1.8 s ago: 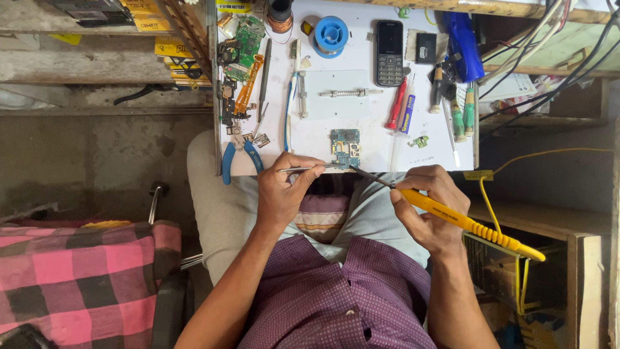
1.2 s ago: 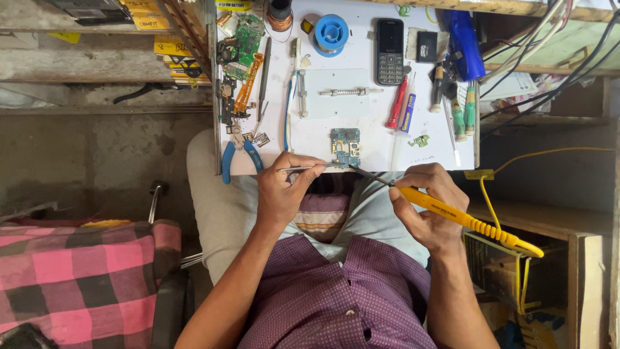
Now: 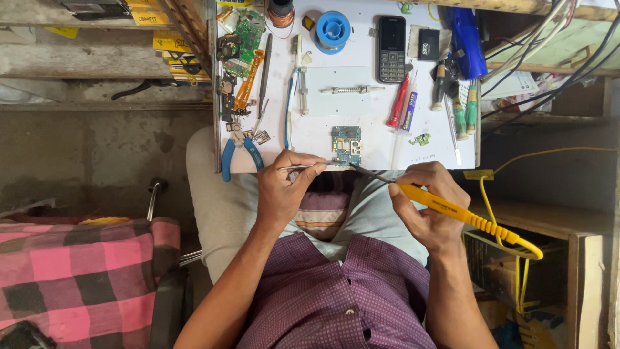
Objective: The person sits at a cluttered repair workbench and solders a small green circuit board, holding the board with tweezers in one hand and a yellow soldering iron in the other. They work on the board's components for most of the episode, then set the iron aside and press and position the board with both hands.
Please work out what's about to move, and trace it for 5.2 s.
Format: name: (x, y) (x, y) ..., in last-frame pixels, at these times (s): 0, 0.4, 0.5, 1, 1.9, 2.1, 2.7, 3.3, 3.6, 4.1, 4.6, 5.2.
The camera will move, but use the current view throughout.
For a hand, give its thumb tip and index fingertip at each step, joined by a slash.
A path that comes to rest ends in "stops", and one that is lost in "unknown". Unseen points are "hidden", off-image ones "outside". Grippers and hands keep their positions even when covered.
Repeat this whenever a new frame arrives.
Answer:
yellow soldering iron: (435, 203) (433, 204) (438, 205) (437, 204) (428, 216) (419, 223) (422, 229) (420, 226) stops
right hand: (391, 185)/(403, 179) (391, 186)/(403, 180) (394, 187)/(405, 181) (394, 186)/(404, 181) (385, 195)/(395, 187) (381, 198)/(393, 192) (382, 203)/(393, 197) (382, 200)/(393, 194) stops

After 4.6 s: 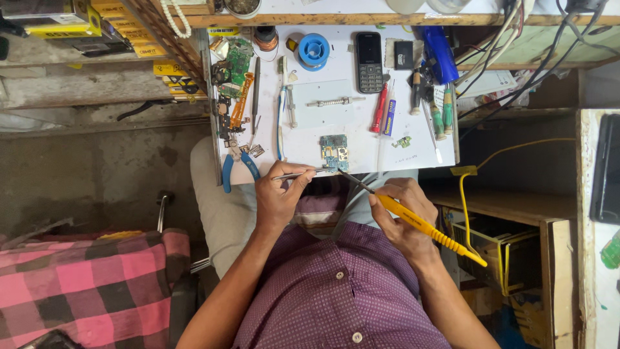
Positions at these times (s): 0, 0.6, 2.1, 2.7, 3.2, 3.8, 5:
yellow soldering iron: (408, 215) (408, 218) (411, 220) (410, 220) (407, 221) (404, 227) (409, 225)

